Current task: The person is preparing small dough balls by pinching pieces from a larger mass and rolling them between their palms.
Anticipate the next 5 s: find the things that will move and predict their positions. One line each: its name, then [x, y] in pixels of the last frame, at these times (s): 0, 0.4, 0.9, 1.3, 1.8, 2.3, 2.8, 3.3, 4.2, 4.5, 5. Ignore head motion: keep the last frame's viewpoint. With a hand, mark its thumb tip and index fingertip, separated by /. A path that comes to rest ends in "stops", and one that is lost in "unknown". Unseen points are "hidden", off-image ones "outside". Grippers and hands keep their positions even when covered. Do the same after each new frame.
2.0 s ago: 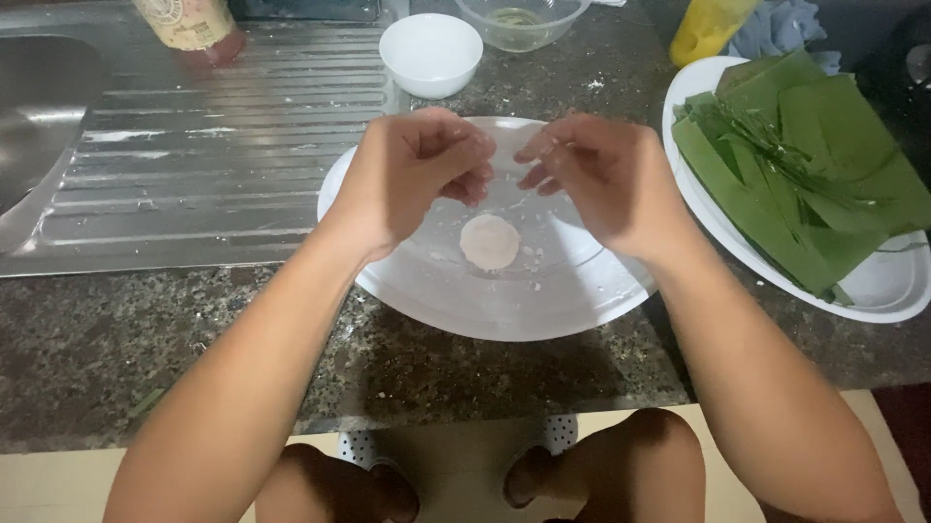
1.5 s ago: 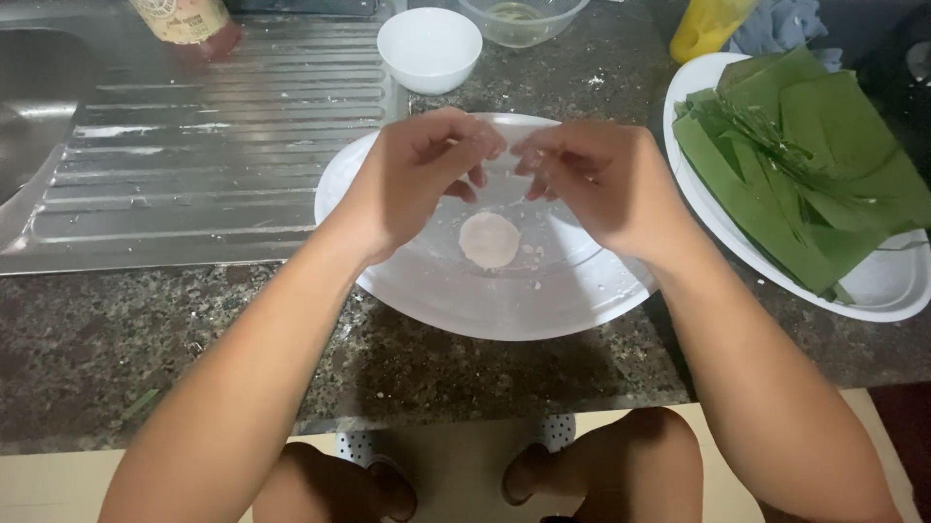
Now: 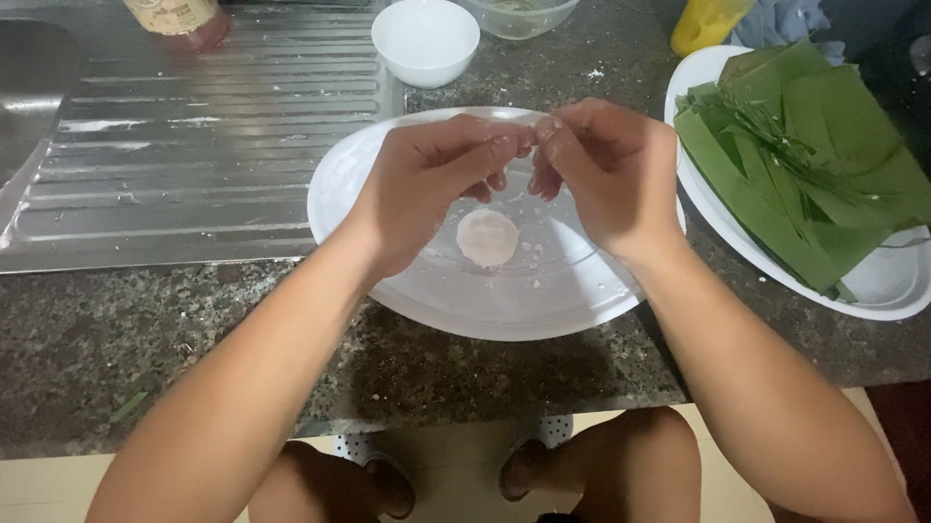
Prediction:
left hand: [505, 146]/[529, 139] [493, 162]/[484, 169] [477, 123]/[501, 147] [485, 149]/[506, 149] [488, 156]/[499, 172] [491, 161]/[467, 181] [492, 154]/[511, 146] [480, 166]/[510, 173] [493, 167]/[500, 189] [499, 272]/[513, 201] [499, 259]/[509, 246]
right hand: [549, 124]/[533, 161] [541, 145]/[524, 152] [587, 107]/[528, 119] [577, 110]/[520, 123] [573, 100]/[522, 123] [568, 112]/[517, 121] [596, 84]/[541, 98] [548, 129]/[531, 97] [535, 168]/[496, 161] [559, 172]/[526, 164] [539, 277]/[511, 237]

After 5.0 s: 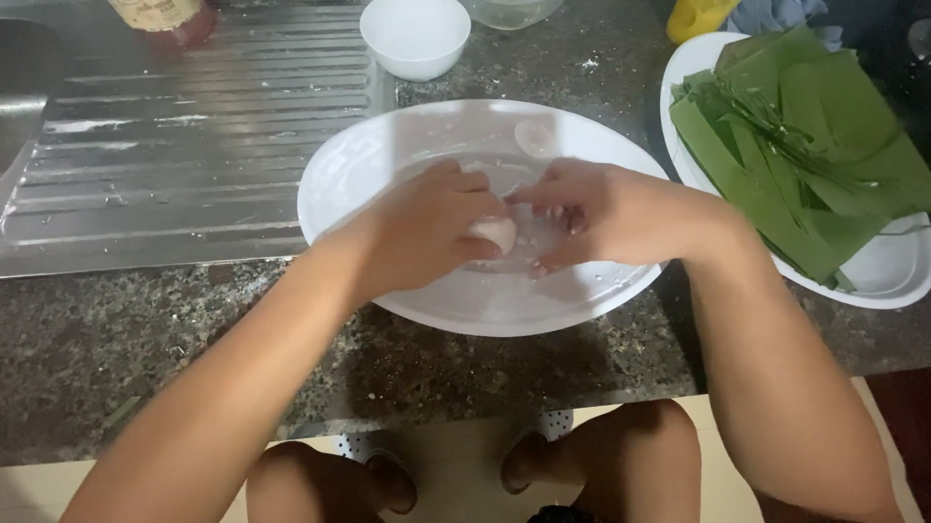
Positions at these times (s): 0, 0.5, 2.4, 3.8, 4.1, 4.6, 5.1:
white dough ball: [492, 234] [501, 223] [526, 225] [502, 201] [507, 223] [469, 166] [413, 210]
left hand: [497, 254]/[506, 240] [502, 239]/[492, 221] [435, 201]/[421, 199] [440, 213]/[431, 215] [431, 218]/[432, 227] [414, 174]/[441, 139] [387, 117]/[399, 86]
right hand: [537, 271]/[508, 231] [521, 265]/[517, 214] [553, 259]/[511, 196] [500, 213]/[485, 189] [510, 237]/[491, 218] [479, 190]/[469, 166] [425, 226]/[404, 208]

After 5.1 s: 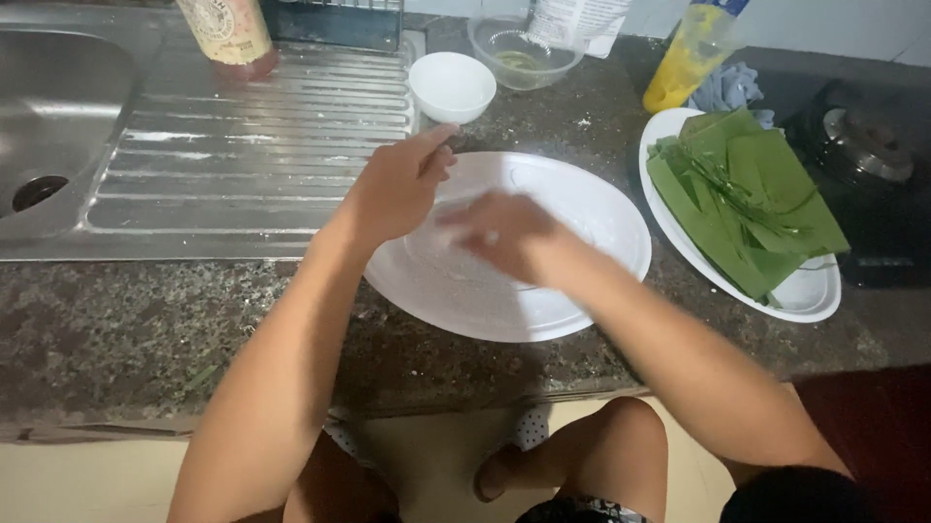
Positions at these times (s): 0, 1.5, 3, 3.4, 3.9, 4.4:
white dough ball: [454, 225] [478, 168] [510, 194] [515, 205] [516, 194] [504, 190]
left hand: [443, 153]/[448, 129] [448, 132]/[453, 139] [513, 220]/[530, 159] [525, 235]/[533, 170] [518, 210]/[535, 182] [529, 173]/[534, 150]
right hand: [459, 239]/[440, 224] [500, 177]/[486, 147] [530, 143]/[498, 172] [530, 147]/[491, 174] [520, 158]/[497, 171] [525, 143]/[512, 174]

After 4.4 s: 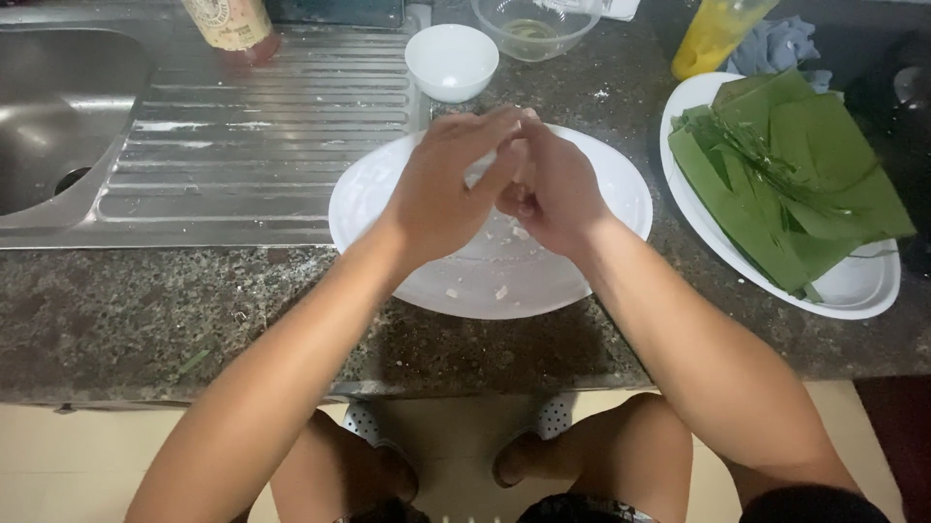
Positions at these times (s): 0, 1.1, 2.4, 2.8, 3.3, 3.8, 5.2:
white dough ball: [495, 167] hidden hidden [526, 227] [551, 185] [511, 193] [512, 230]
left hand: [515, 148]/[524, 122] [471, 87]/[478, 182] [492, 212]/[498, 202] [482, 214]/[498, 192] [477, 216]/[498, 198] [474, 216]/[498, 189] [472, 206]/[491, 196]
right hand: [520, 115]/[505, 150] [541, 107]/[504, 108] [517, 181]/[519, 195] [531, 242]/[512, 221] [532, 215]/[510, 202] [521, 205]/[505, 197] [511, 245]/[494, 222]

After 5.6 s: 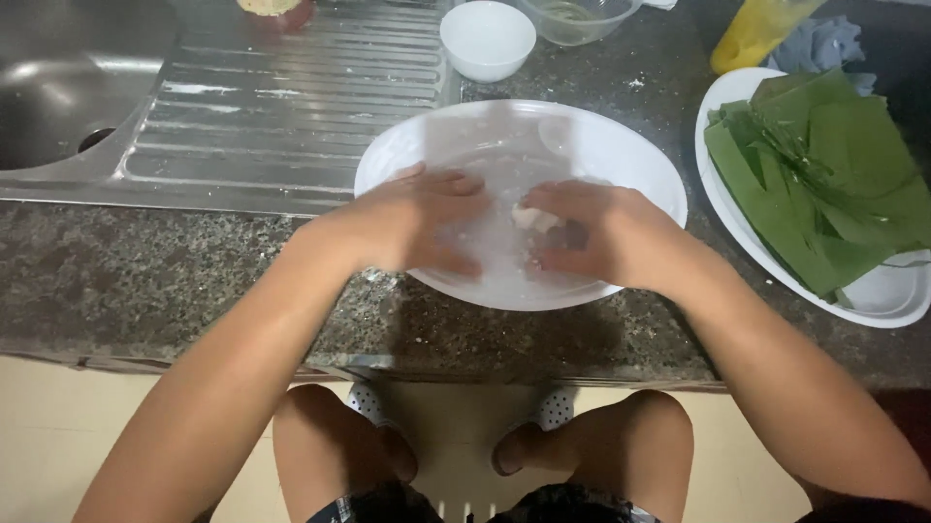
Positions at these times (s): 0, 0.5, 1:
white dough ball: [535, 219] [532, 206] [517, 180]
left hand: [491, 266]/[493, 202] [504, 188]/[487, 163] [477, 164]/[483, 166]
right hand: [537, 261]/[522, 201] [526, 213]/[516, 187] [524, 192]/[511, 156]

